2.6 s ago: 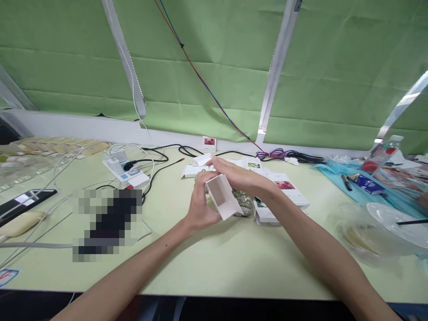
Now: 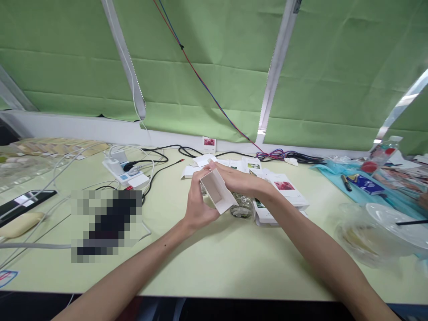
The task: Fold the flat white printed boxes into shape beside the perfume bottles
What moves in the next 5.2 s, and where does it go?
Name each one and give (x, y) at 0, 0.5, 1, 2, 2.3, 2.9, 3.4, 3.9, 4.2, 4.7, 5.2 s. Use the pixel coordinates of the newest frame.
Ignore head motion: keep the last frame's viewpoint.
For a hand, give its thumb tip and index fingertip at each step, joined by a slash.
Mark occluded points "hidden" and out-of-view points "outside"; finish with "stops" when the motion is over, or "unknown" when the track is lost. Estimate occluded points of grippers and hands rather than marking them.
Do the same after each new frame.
white folding carton: (216, 190) (203, 176) (203, 175) (207, 175) (207, 175) (208, 174) (209, 173) (212, 170) (222, 158) (228, 159) (221, 161)
left hand: (233, 200)/(211, 177) (225, 185)/(204, 169) (226, 188)/(207, 166) (226, 193)/(211, 167) (225, 194)/(210, 167) (227, 197)/(211, 168) (227, 196)/(209, 168) (229, 196)/(207, 165) (232, 197)/(206, 163) (228, 189)/(213, 170) (214, 179)/(211, 168)
right hand: (202, 167)/(203, 179) (207, 153)/(197, 165) (198, 204)/(194, 160) (200, 199)/(200, 174) (203, 199)/(201, 174) (204, 197)/(201, 172) (204, 196)/(203, 172) (205, 193)/(205, 168) (214, 182)/(212, 153) (210, 170)/(216, 150) (208, 189)/(205, 152)

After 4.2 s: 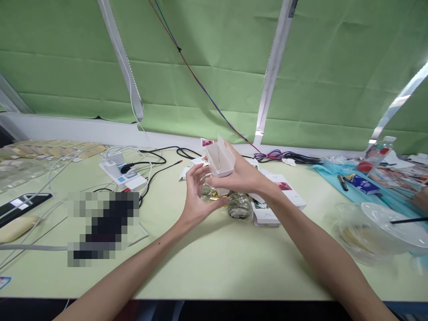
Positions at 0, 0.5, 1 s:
left hand: (229, 198)/(203, 165) (225, 190)/(211, 172) (211, 181)/(209, 170)
right hand: (211, 183)/(209, 155) (207, 172)/(213, 152) (205, 191)/(203, 154)

